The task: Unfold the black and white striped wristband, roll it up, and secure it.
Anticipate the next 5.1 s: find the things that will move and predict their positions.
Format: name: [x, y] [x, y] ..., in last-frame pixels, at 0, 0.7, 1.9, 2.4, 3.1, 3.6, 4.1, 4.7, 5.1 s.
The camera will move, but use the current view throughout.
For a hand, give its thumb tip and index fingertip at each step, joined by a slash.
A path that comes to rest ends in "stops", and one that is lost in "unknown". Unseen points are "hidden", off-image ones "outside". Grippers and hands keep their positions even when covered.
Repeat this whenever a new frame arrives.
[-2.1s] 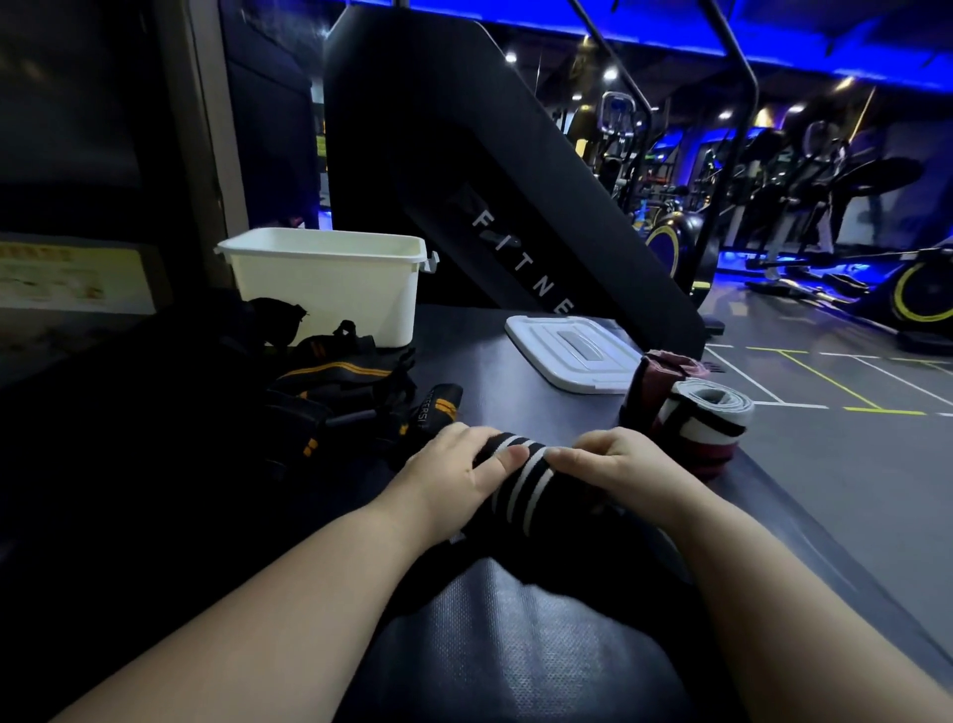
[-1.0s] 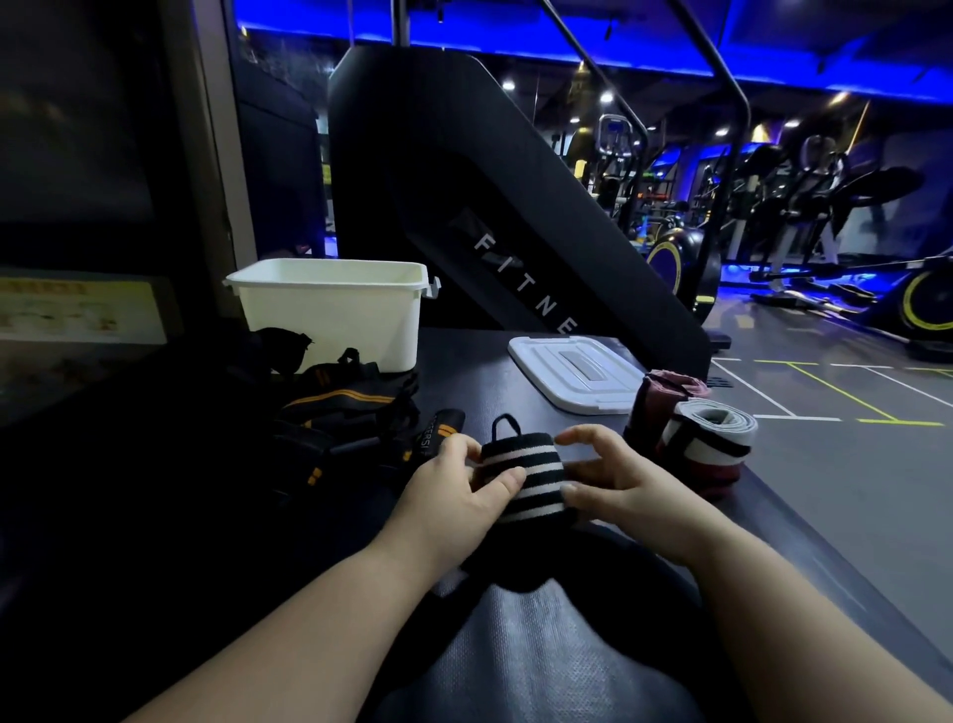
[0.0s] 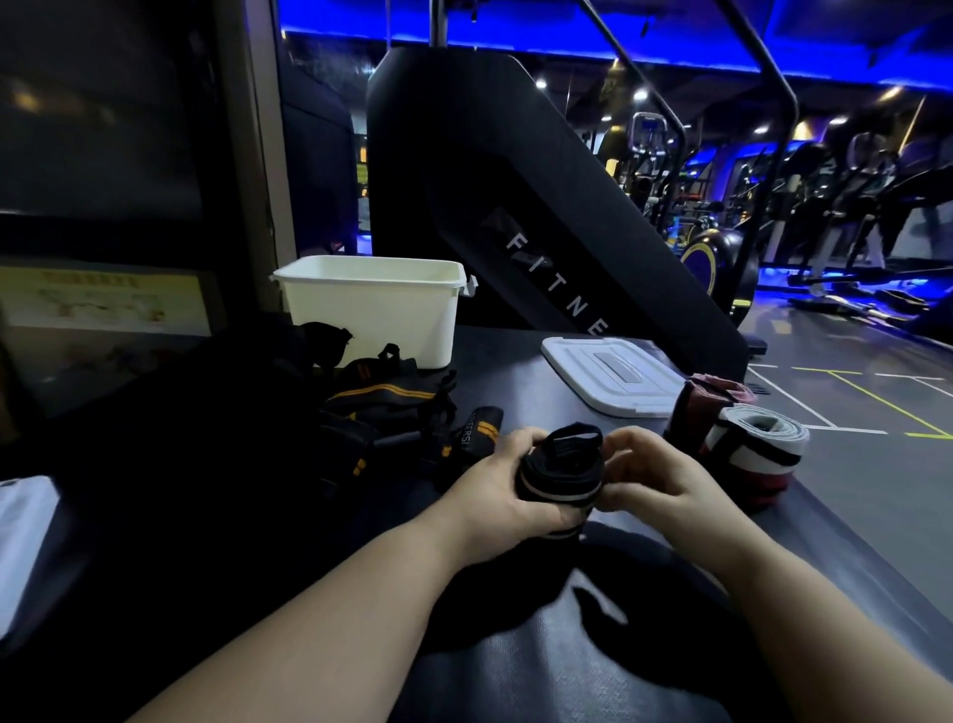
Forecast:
black and white striped wristband: [560, 477] [577, 499] [556, 488] [547, 475] [549, 478] [545, 471] [548, 472] [546, 472] [536, 468]
left hand: [579, 515]/[562, 453] [588, 538]/[587, 460] [573, 540]/[574, 441] [583, 507]/[536, 437] [572, 491]/[558, 440] [585, 486]/[529, 427] [570, 479]/[539, 431] [564, 491]/[535, 435] [559, 483]/[517, 427]
right hand: [596, 492]/[592, 460] [630, 435]/[611, 436] [585, 472]/[587, 472] [570, 504]/[594, 505] [570, 490]/[587, 480] [571, 498]/[574, 480] [573, 494]/[580, 479] [576, 498]/[577, 482] [596, 501]/[576, 468]

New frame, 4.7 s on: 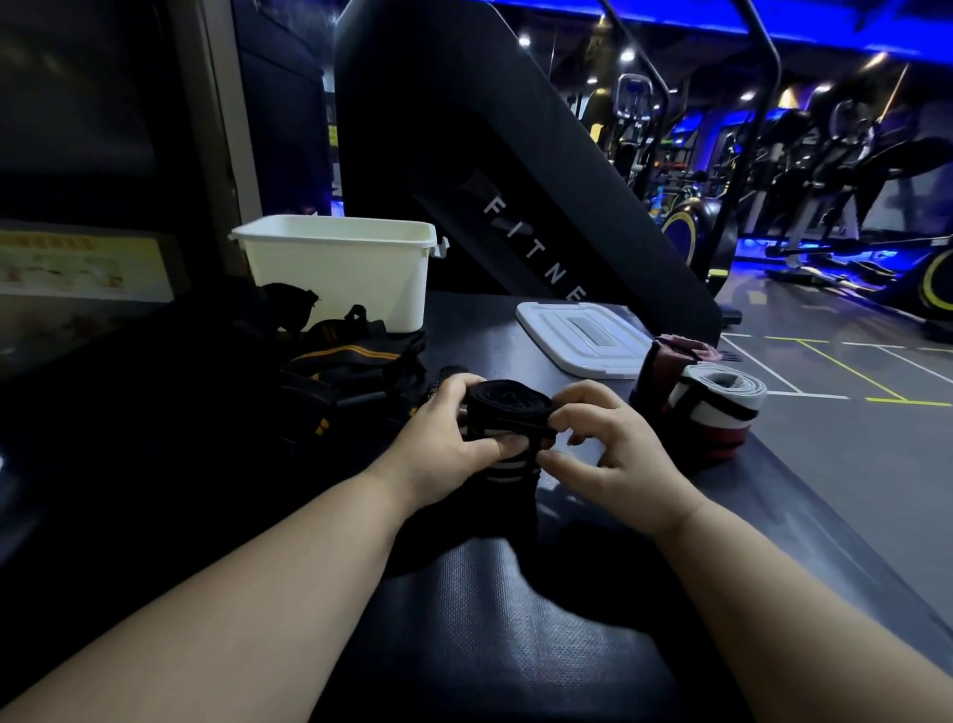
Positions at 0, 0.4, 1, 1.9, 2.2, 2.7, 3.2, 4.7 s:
black and white striped wristband: [508, 428] [499, 425] [513, 439] [515, 453] [510, 443] [519, 416] [528, 425] [543, 457]
left hand: [525, 445]/[498, 393] [521, 439]/[481, 385] [534, 436]/[510, 392] [514, 407]/[518, 404] [514, 399]/[510, 414] [509, 390]/[506, 404] [508, 413]/[477, 385] [489, 381]/[489, 393]
right hand: [536, 452]/[537, 436] [555, 454]/[536, 422] [544, 436]/[555, 430] [548, 440]/[530, 402] [541, 429]/[540, 396] [538, 429]/[531, 400] [539, 456]/[557, 404] [550, 493]/[532, 379]

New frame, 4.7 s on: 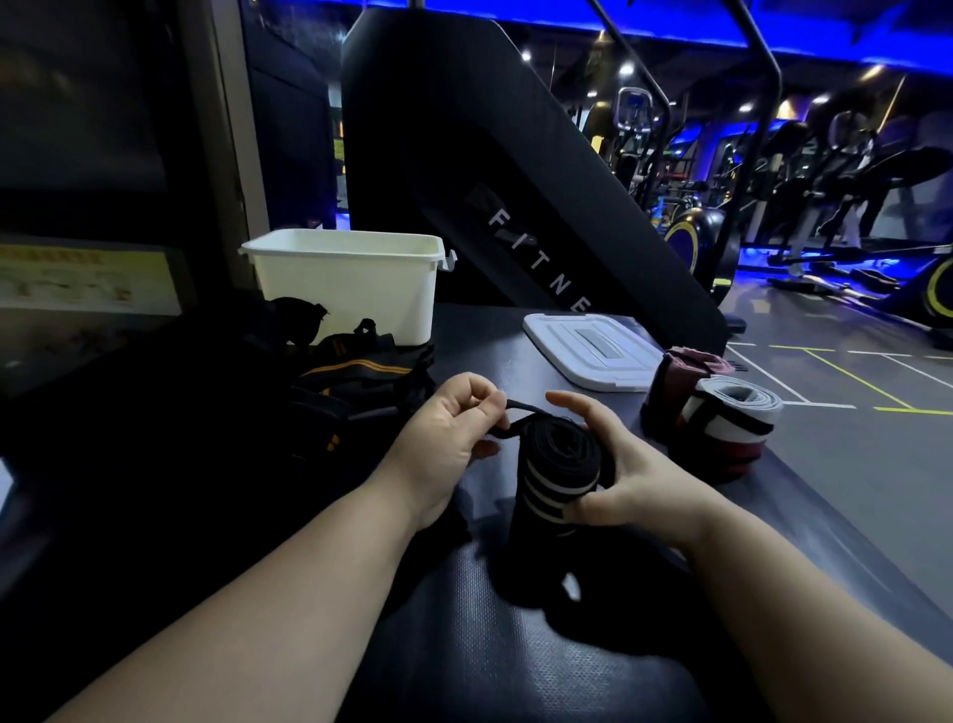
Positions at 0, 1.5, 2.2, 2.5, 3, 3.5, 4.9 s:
black and white striped wristband: [558, 474] [558, 468] [551, 449] [550, 448] [556, 441] [551, 443] [548, 451]
left hand: [503, 396]/[503, 409] [536, 456]/[528, 448] [532, 444]/[520, 451] [528, 437]/[522, 442] [534, 442]/[528, 439] [534, 436]/[527, 431] [535, 451]/[496, 381]
right hand: [567, 511]/[546, 394] [574, 504]/[552, 424] [542, 465]/[574, 423] [550, 458]/[555, 393] [542, 454]/[573, 415] [545, 454]/[554, 404] [559, 479]/[550, 420]

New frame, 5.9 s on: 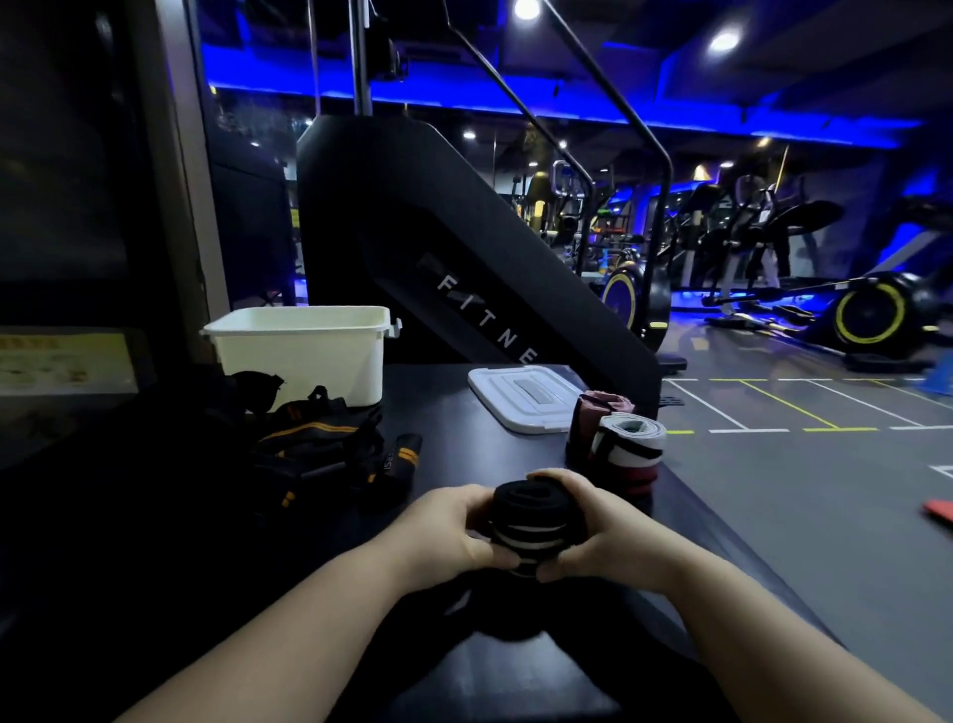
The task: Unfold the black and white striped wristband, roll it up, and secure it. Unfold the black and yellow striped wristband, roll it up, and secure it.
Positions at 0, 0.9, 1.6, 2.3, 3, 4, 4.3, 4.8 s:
black and white striped wristband: [532, 525] [656, 493] stops
black and yellow striped wristband: [313, 429] [313, 429] [313, 429] [313, 429] [313, 429] [367, 446] [372, 445] [380, 446]
black and yellow striped wristband: [325, 479] [325, 479] [325, 479] [325, 479] [325, 479] [361, 497] [373, 501] hidden
left hand: [506, 563]/[521, 511] [646, 523]/[638, 491] [640, 508]/[627, 491] [441, 484]/[430, 493] [295, 449]/[289, 439] [312, 442]/[280, 433] [324, 447]/[308, 429] [351, 458]/[354, 435]
right hand: [542, 579]/[525, 479] [666, 536]/[675, 474] [663, 521]/[685, 478] [508, 491]/[530, 509] [364, 424]/[397, 407] [430, 446]/[428, 402] [420, 465]/[429, 406] [388, 448]/[403, 432]

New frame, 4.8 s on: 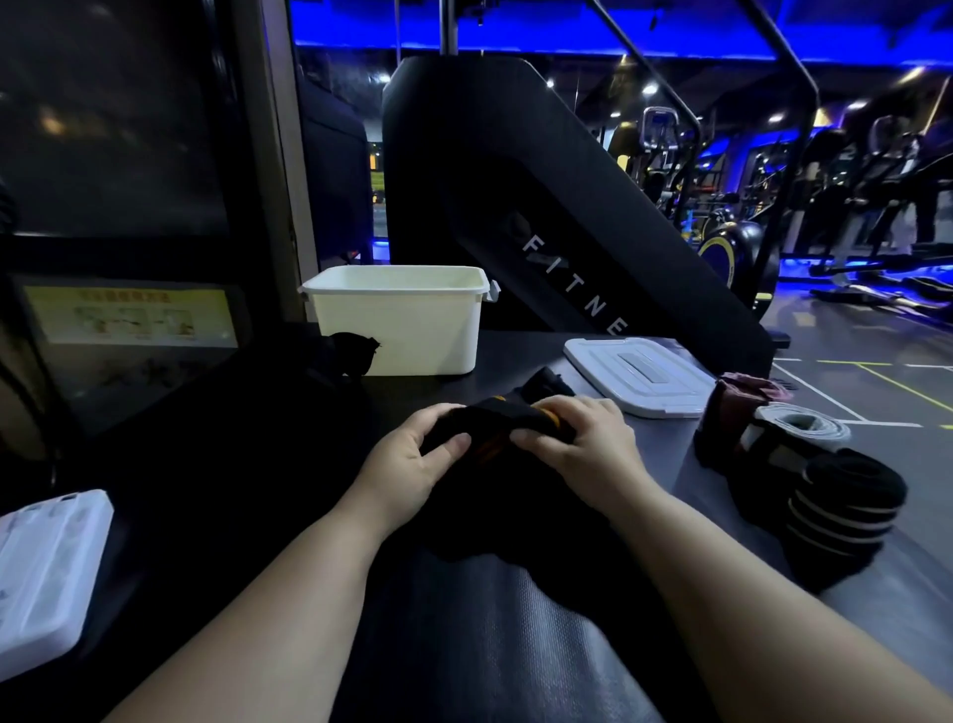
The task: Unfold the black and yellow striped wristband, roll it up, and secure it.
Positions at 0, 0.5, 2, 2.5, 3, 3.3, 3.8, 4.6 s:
left hand: [467, 436]/[472, 411] [449, 409]/[442, 400] [468, 417]/[457, 404] [478, 420]/[477, 397] [482, 413]/[487, 403] [474, 420]/[468, 425] [489, 427]/[480, 435] [492, 432]/[484, 448]
right hand: [509, 428]/[522, 411] [555, 397]/[591, 432] [529, 408]/[550, 433] [505, 423]/[499, 415] [515, 404]/[511, 426] [514, 412]/[505, 416] [502, 417]/[492, 432] [501, 428]/[495, 441]

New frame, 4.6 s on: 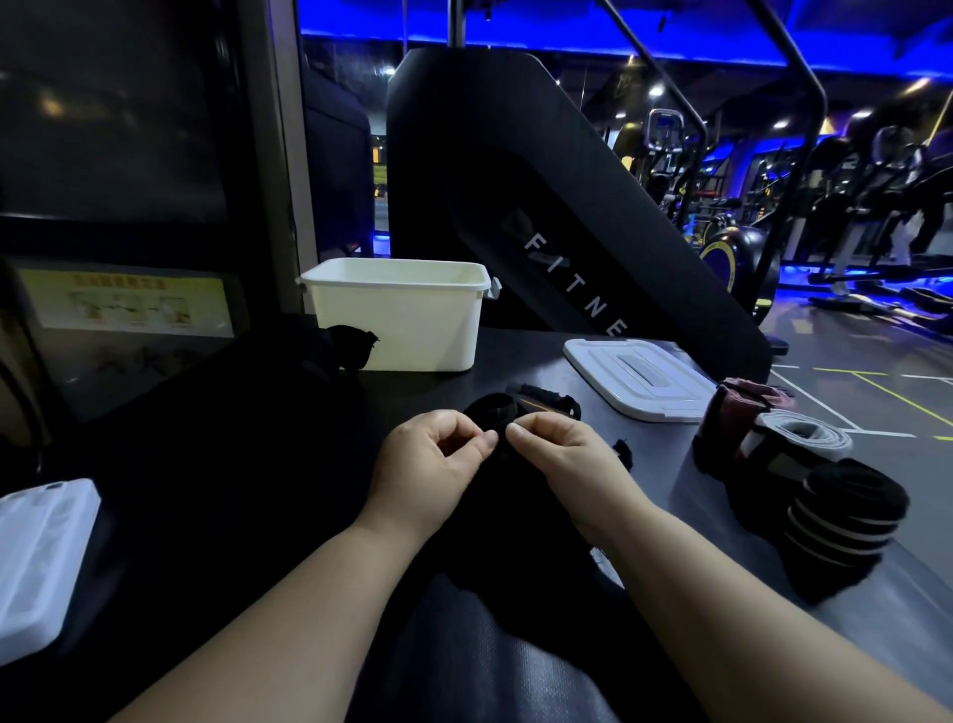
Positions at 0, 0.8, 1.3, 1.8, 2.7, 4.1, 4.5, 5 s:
black and yellow striped wristband: [499, 440] [463, 451] [493, 438] [511, 439] [559, 388] [530, 408] [561, 403] [592, 396]
left hand: [490, 432]/[482, 447] [413, 386]/[429, 404] [440, 384]/[426, 397] [503, 414]/[472, 394] [514, 433]/[522, 407] [500, 401]/[489, 389] [512, 432]/[537, 397] [536, 440]/[521, 399]
right hand: [500, 428]/[493, 441] [510, 455]/[486, 444] [537, 419]/[541, 443] [495, 437]/[514, 368] [620, 334]/[601, 322] [563, 408]/[534, 356] [515, 424]/[532, 398] [591, 368]/[585, 397]

